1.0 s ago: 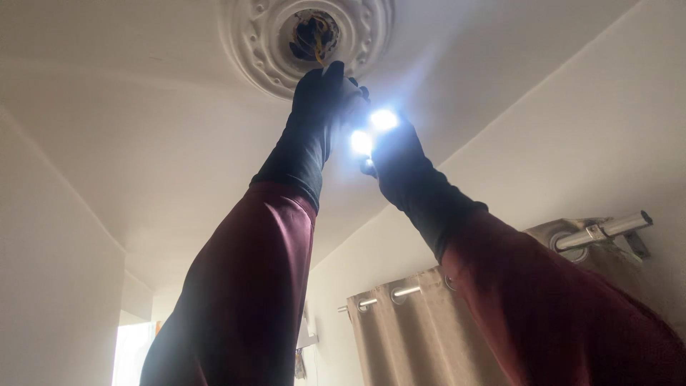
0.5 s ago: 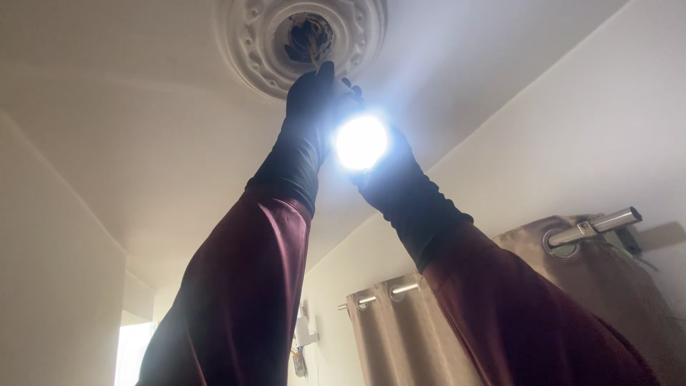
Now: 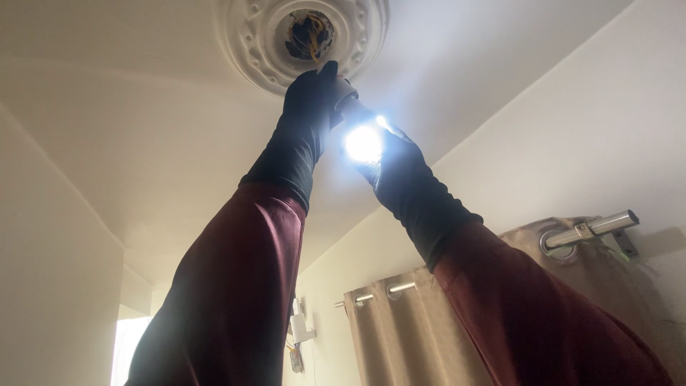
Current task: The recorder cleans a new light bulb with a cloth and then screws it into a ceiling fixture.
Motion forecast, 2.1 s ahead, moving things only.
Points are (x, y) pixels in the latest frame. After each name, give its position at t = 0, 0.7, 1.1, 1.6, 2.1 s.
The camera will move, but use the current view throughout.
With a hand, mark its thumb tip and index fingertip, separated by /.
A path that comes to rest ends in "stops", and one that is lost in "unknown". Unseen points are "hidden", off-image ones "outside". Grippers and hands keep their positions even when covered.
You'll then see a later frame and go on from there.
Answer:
white wired bulb socket: (343, 93) (343, 95) (341, 89) (336, 78) hidden
left hand: (333, 64)/(346, 76) (339, 71)/(347, 82) (342, 66)/(349, 72) (354, 84)/(349, 76) (316, 92)/(332, 87)
right hand: (354, 150)/(354, 131) (356, 157)/(356, 134) (357, 128)/(347, 119) (376, 112)/(369, 110) (385, 106)/(382, 120)

